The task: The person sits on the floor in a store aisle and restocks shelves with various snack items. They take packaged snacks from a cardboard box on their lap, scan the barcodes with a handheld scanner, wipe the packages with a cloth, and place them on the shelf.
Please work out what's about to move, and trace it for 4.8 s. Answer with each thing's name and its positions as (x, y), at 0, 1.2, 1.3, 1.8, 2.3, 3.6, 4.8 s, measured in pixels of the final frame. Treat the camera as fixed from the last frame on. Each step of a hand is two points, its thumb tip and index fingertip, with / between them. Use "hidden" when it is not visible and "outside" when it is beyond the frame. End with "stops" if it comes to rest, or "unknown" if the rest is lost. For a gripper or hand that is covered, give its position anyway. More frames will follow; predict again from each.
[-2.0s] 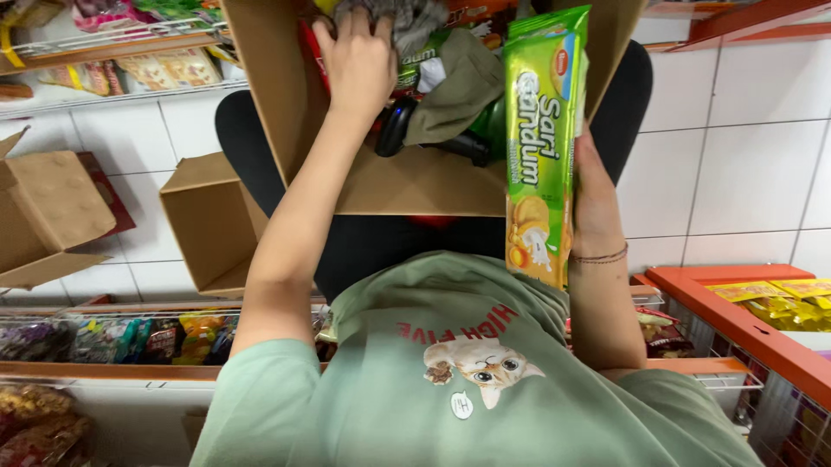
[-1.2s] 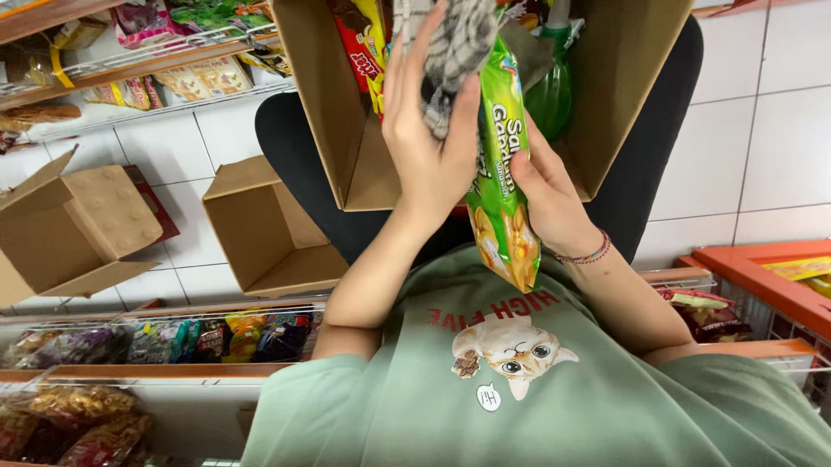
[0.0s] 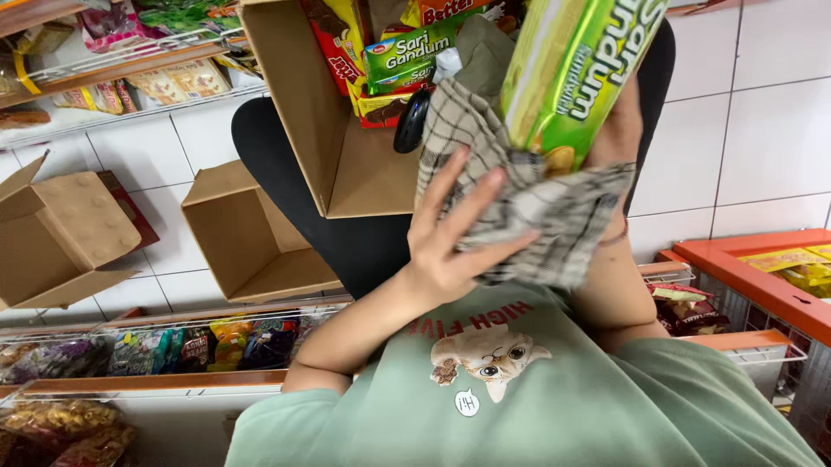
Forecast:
green Sari Gandum sandwich biscuit pack: (578, 65) (433, 149) (444, 181) (537, 145) (598, 121) (732, 114) outside
grey checkered cloth: (519, 195) (430, 131) (386, 82) (331, 101) (342, 112) stops
black handheld barcode scanner: (413, 121) (413, 121) (413, 121) (413, 121) (401, 120) (600, 196) outside
left hand: (521, 246)/(525, 228) (423, 187)/(419, 146) (384, 132)/(368, 88) (344, 105)/(325, 47) (483, 144)/(476, 106) (541, 216)/(568, 199) (807, 228)/outside
right hand: (644, 122)/(605, 54) (458, 185)/(438, 149) (460, 194)/(438, 169) (538, 206)/(510, 139) (600, 168)/(586, 111) (800, 123)/(709, 88) outside

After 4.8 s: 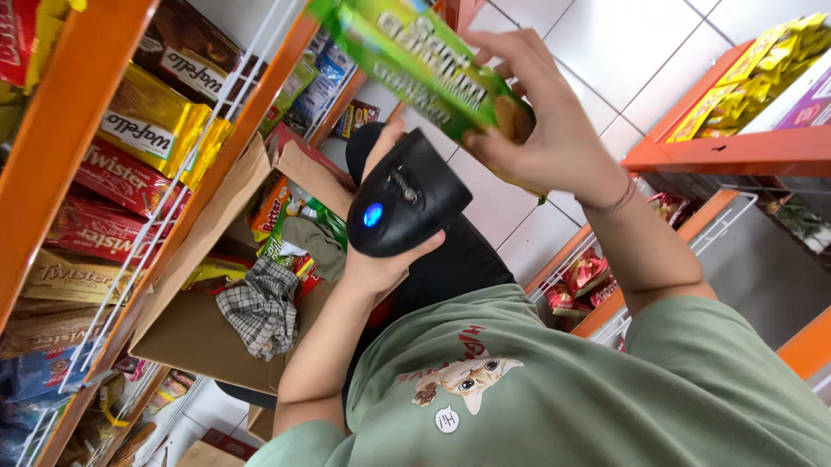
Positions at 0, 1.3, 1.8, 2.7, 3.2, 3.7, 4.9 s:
green Sari Gandum sandwich biscuit pack: (428, 75) outside outside outside outside outside hidden
black handheld barcode scanner: (405, 197) outside outside outside outside outside (247, 317)
left hand: (436, 241)/(392, 152) outside outside outside outside outside (273, 318)/(266, 324)
right hand: (474, 141)/(469, 44) outside outside outside outside outside (280, 249)/(257, 248)

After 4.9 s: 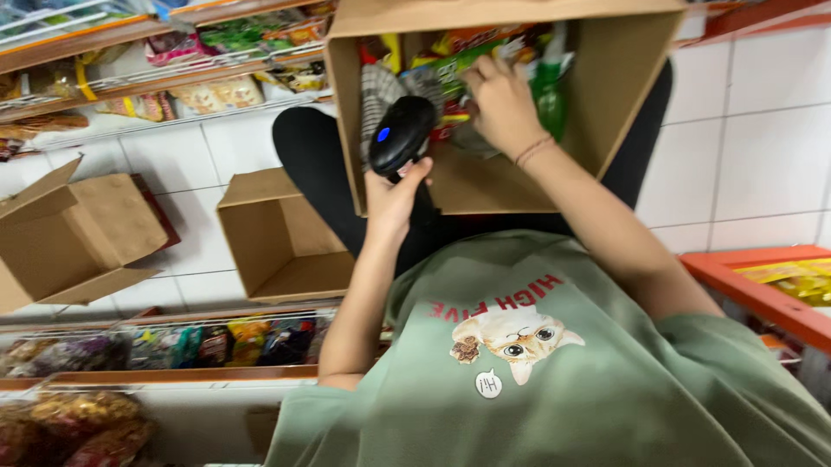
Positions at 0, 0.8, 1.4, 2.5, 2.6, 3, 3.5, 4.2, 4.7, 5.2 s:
black handheld barcode scanner: (401, 136) (391, 142) (450, 156) (498, 237) (505, 244) (433, 221) (298, 198) (290, 0) outside outside
green and white biscuit stick packet: (509, 54) (518, 81) (560, 114) (599, 89) (582, 91) (463, 75) outside outside outside outside
left hand: (428, 160)/(415, 159) (414, 174)/(409, 163) (466, 204)/(468, 167) (493, 262)/(488, 218) (500, 277)/(492, 214) (449, 246)/(431, 174) (328, 221)/(254, 94) (351, 53)/outside outside outside
right hand: (478, 104)/(464, 82) (540, 77)/(536, 74) (640, 64)/(614, 55) (625, 93)/(632, 34) (613, 97)/(609, 38) (471, 144)/(488, 31) outside unknown

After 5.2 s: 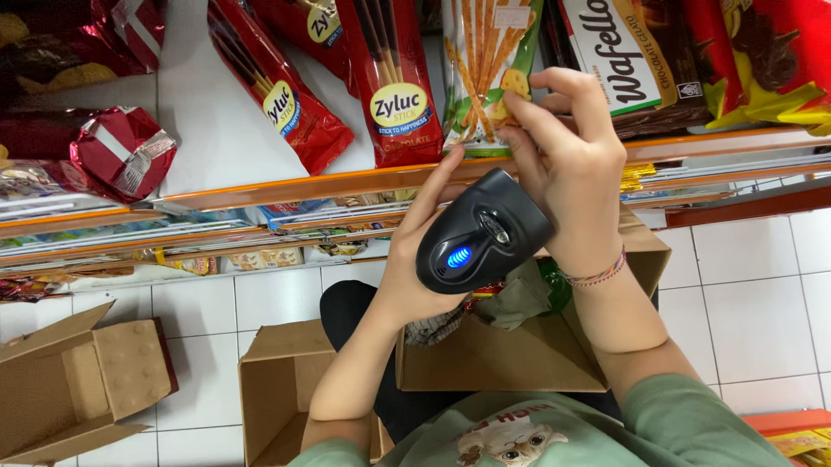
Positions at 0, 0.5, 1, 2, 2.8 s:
black handheld barcode scanner: (483, 233) (471, 235) (439, 294) (404, 335) (413, 331)
green and white biscuit stick packet: (491, 67) (488, 80) (479, 131) hidden hidden
left hand: (495, 259)/(488, 199) (482, 256)/(476, 207) (469, 325)/(434, 264) (424, 353)/(418, 345) (434, 350)/(426, 342)
right hand: (506, 128)/(516, 101) (509, 145)/(505, 118) (509, 214)/(507, 180) (466, 273)/(460, 249) (475, 264)/(467, 236)

